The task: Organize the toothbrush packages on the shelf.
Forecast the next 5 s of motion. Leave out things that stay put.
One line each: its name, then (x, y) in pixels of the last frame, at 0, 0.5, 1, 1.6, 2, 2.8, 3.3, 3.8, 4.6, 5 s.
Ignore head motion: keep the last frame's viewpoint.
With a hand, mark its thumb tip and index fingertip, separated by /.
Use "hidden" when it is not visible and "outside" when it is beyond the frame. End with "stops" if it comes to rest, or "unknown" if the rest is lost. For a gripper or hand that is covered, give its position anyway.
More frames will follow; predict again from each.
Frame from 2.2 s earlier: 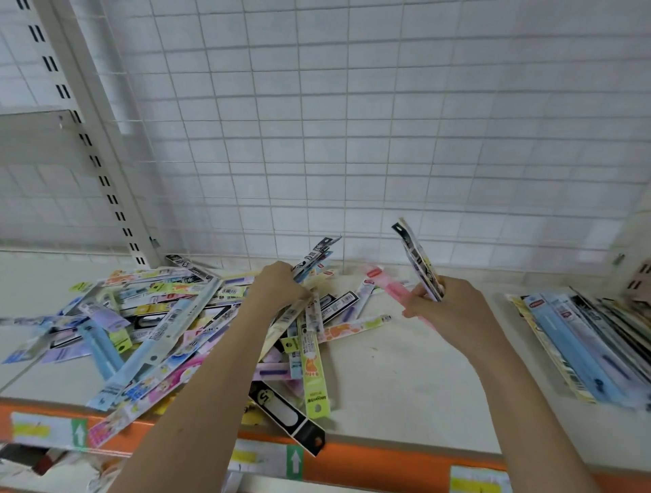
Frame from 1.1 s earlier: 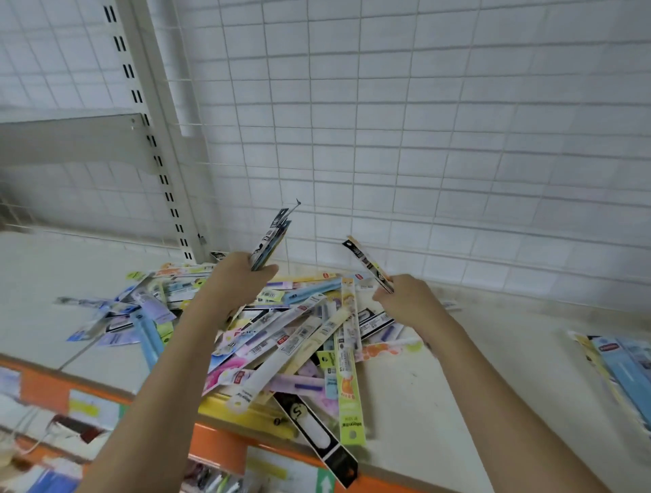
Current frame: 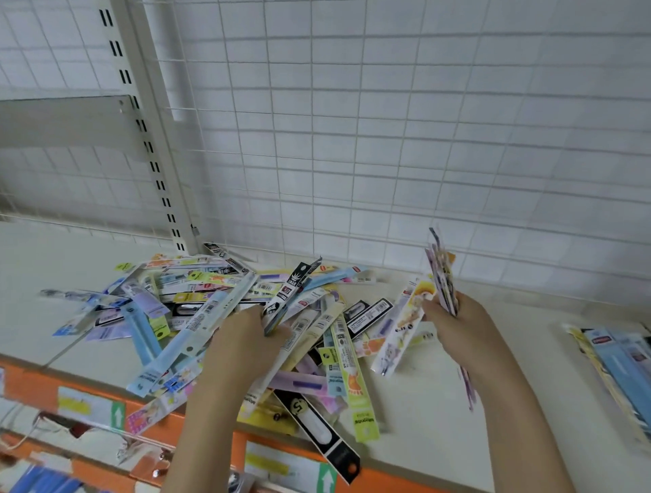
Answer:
bunch of black and blue packages: (287, 297) (293, 305) (226, 262) (215, 267) (236, 286) (224, 268) (201, 257) (209, 258) (188, 263) (264, 260)
bunch of yellow and mixed packages: (444, 280) (443, 305) (367, 309) (347, 314) (388, 287) (344, 284) (324, 284) (327, 292) (282, 302) (359, 271)
long lime-green package: (353, 381) (353, 381) (353, 381) (358, 396) (352, 355) (341, 273) (319, 272) hidden hidden hidden
white barcode package: (274, 363) (274, 363) (274, 363) (274, 363) (274, 363) (274, 363) (274, 363) (274, 363) (319, 298) (344, 262)
left hand: (286, 320)/(263, 336) (288, 328)/(267, 342) (223, 280)/(203, 300) (216, 282)/(189, 300) (236, 307)/(210, 320) (213, 293)/(207, 307) (214, 287)/(196, 296) (216, 272)/(209, 286) (202, 282)/(170, 303) (248, 283)/(235, 295)
right hand: (424, 297)/(430, 318) (429, 333)/(436, 358) (360, 324)/(373, 338) (336, 338)/(352, 353) (381, 312)/(385, 320) (342, 315)/(342, 320) (307, 301)/(327, 332) (317, 317)/(328, 330) (271, 322)/(281, 335) (346, 286)/(345, 313)

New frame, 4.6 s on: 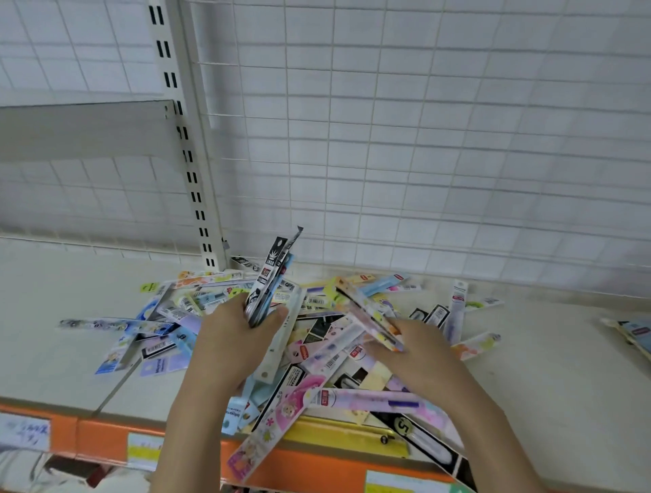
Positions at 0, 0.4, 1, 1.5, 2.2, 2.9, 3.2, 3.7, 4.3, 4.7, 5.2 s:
bunch of black and blue packages: (269, 282) (338, 274) (364, 290) (283, 279) (279, 293) (269, 302) (260, 305) (290, 309) (370, 354) (339, 282) (305, 274)
bunch of yellow and mixed packages: (370, 317) (459, 282) (460, 299) (385, 330) (412, 296) (365, 326) (348, 364) (406, 308) (448, 303) (453, 299) (463, 301)
white barcode package: (409, 312) (438, 273) hidden hidden hidden hidden hidden hidden hidden hidden hidden
lilac package with red logo: (366, 401) (366, 401) (366, 401) (366, 401) (366, 401) (366, 401) (345, 398) hidden hidden hidden hidden
pink cartoon package: (282, 415) (282, 415) (282, 415) (282, 415) (282, 415) (282, 415) (282, 415) (346, 381) (376, 370) (343, 336) (295, 288)
left hand: (282, 302)/(256, 327) (319, 299)/(314, 313) (338, 315)/(333, 324) (280, 300)/(266, 325) (277, 314)/(261, 337) (261, 329)/(246, 346) (258, 330)/(246, 344) (291, 333)/(268, 350) (361, 383)/(340, 373) (334, 310)/(333, 325) (320, 301)/(323, 316)
right hand: (359, 339)/(379, 352) (443, 297)/(451, 325) (445, 316)/(467, 350) (403, 359)/(397, 357) (419, 313)/(429, 317) (353, 356)/(389, 358) (342, 401)/(362, 383) (405, 331)/(420, 336) (442, 331)/(456, 329) (459, 325)/(456, 335) (465, 329)/(465, 332)

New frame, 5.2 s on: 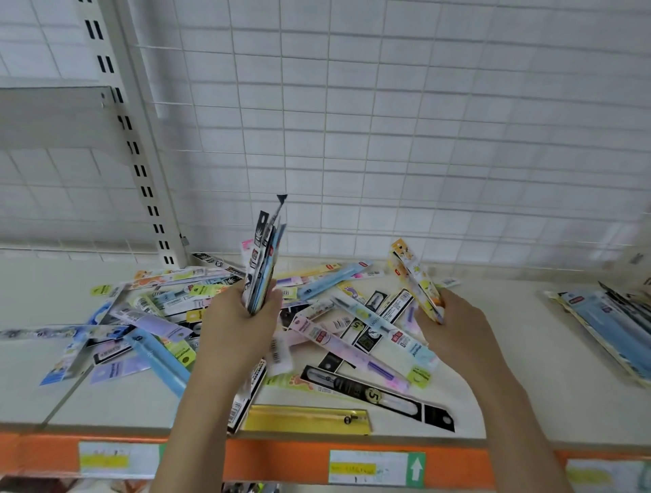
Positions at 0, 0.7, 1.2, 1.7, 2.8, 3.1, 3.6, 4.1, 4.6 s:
bunch of black and blue packages: (261, 264) (239, 278) (299, 293) (351, 315) (269, 258) (245, 266) (246, 273) (252, 275) (257, 270)
bunch of yellow and mixed packages: (418, 282) (355, 293) (406, 265) (437, 288) (341, 352) (343, 345) (368, 317) (376, 305) (389, 288)
black package marked 5: (376, 398) (376, 398) (376, 398) (376, 398) (363, 414) (366, 400) (369, 373) (372, 345) (401, 351)
pink-lilac package with blue insert: (349, 353) (349, 353) (349, 353) (367, 365) (257, 352) hidden hidden hidden hidden
left hand: (278, 290)/(282, 305) (249, 306)/(253, 311) (314, 321)/(289, 330) (351, 333)/(329, 325) (264, 289)/(245, 260) (245, 291)/(245, 287) (254, 286)/(250, 277) (254, 291)/(250, 279) (258, 285)/(253, 276)
right hand: (420, 308)/(421, 311) (377, 319)/(374, 313) (408, 290)/(412, 299) (436, 326)/(448, 312) (334, 402)/(375, 382) (356, 381)/(378, 380) (377, 338)/(387, 339) (373, 328)/(392, 340) (380, 320)/(390, 319)

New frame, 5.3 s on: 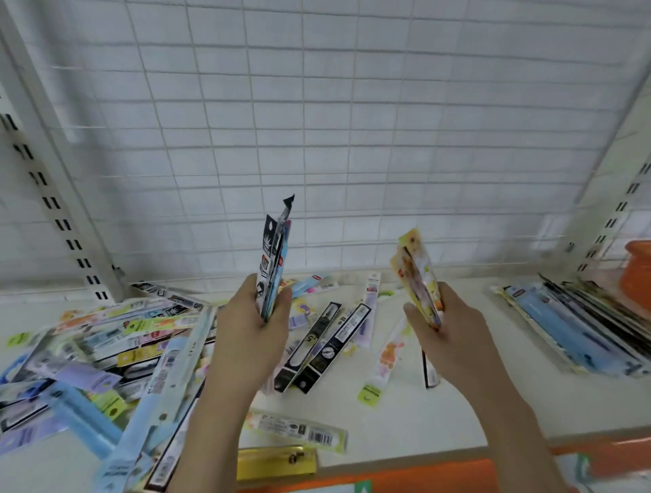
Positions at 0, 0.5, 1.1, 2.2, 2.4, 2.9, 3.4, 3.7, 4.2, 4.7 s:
bunch of black and blue packages: (273, 266) (391, 268) (419, 301) (546, 325) (545, 329) (531, 331) stops
bunch of yellow and mixed packages: (420, 281) (440, 287) (566, 248) (581, 325) (582, 326) (578, 317) stops
black package marked 5: (427, 356) (427, 288) hidden hidden hidden hidden hidden hidden hidden hidden
green-tipped orange-print package: (388, 358) (388, 358) (388, 358) (388, 358) (388, 358) (388, 358) (388, 358) (372, 371) (384, 329) (385, 321)
slim black package: (308, 346) (308, 346) (308, 346) (308, 346) (308, 346) (308, 346) (308, 346) (308, 346) (308, 346) (322, 319)
left hand: (288, 284)/(289, 293) (418, 282)/(414, 286) (448, 313)/(450, 339) (577, 301)/(543, 317) (565, 288)/(530, 310) (463, 319)/(452, 327) (296, 354)/(296, 359) (248, 354)/(255, 360) (279, 326)/(281, 331) (300, 320)/(303, 325)
right hand: (407, 304)/(417, 304) (451, 320)/(469, 315) (570, 273)/(595, 289) (625, 292)/(625, 298) (625, 292)/(620, 294) (550, 297)/(541, 304) (402, 351)/(382, 334) (372, 365)/(370, 368) (381, 341)/(388, 324) (397, 332)/(399, 340)

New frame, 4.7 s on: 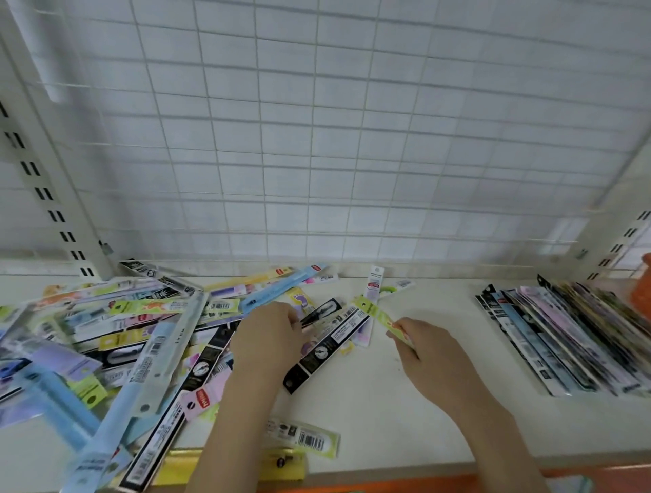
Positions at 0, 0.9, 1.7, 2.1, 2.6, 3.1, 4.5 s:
green-tipped orange-print package: (384, 320) (322, 338) (417, 302) (402, 299) (365, 285) (384, 287) (370, 293)
slim black package: (317, 314) (232, 323) (332, 315) (324, 314) (290, 283) (261, 282) (252, 255)
black package with white window: (328, 349) (308, 357) (425, 303) hidden hidden hidden hidden
white and lavender package: (369, 300) (369, 300) (369, 300) (369, 300) (369, 306) (391, 304) hidden
small green and white package: (395, 288) (395, 288) (395, 288) (395, 288) (395, 288) (395, 288) (367, 297)
slim golden-yellow package: (252, 280) (252, 280) (252, 280) (252, 280) (252, 280) (252, 274) (247, 245)
left hand: (294, 314)/(297, 318) (229, 287)/(224, 318) (339, 325)/(317, 333) (311, 327)/(301, 327) (260, 309)/(279, 307) (261, 299)/(264, 288) (254, 266)/(245, 270)
right hand: (396, 333)/(397, 341) (331, 340)/(324, 331) (423, 311)/(431, 332) (408, 311)/(409, 325) (355, 293)/(376, 311) (393, 311)/(394, 309) (391, 296)/(382, 290)

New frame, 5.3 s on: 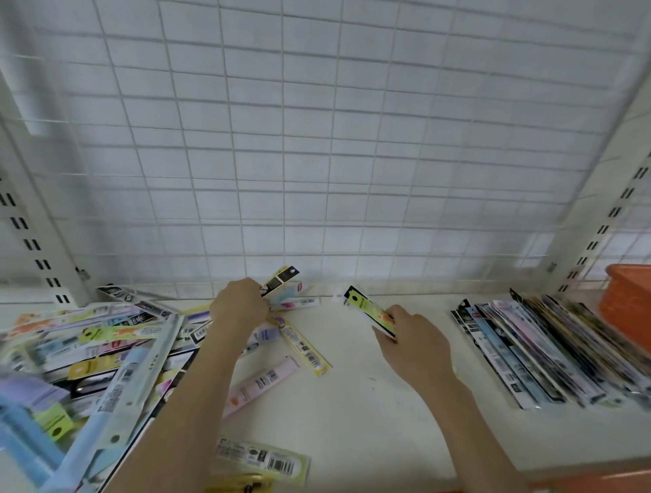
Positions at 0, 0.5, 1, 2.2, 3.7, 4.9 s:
green-tipped orange-print package: (371, 312) (309, 303) (288, 320) (257, 395) (238, 392) (268, 336)
slim black package: (277, 284) (210, 250) (160, 292) (92, 414) (121, 373) (46, 344)
blue package with red logo: (285, 293) (211, 253) hidden hidden hidden outside
slim golden-yellow package: (276, 278) (220, 246) hidden hidden hidden (64, 331)
small yellow barcode package: (302, 346) (302, 346) (308, 358) hidden hidden hidden
pale pink barcode package: (259, 384) (259, 384) (259, 384) (259, 384) (130, 409) hidden
green-edged barcode package: (260, 459) (260, 459) (260, 459) (260, 459) (236, 413) hidden
long black barcode package: (162, 413) (162, 413) (162, 413) (162, 413) (162, 413) (46, 457)
left hand: (261, 298)/(256, 306) (215, 267)/(219, 286) (181, 292)/(168, 326) (97, 422)/(65, 483) (125, 378)/(90, 414) (54, 361)/(65, 378)
right hand: (381, 322)/(385, 316) (310, 323)/(323, 329) (300, 343)/(311, 343) (250, 422)/(272, 409) (232, 414)/(252, 405) (274, 354)/(277, 353)

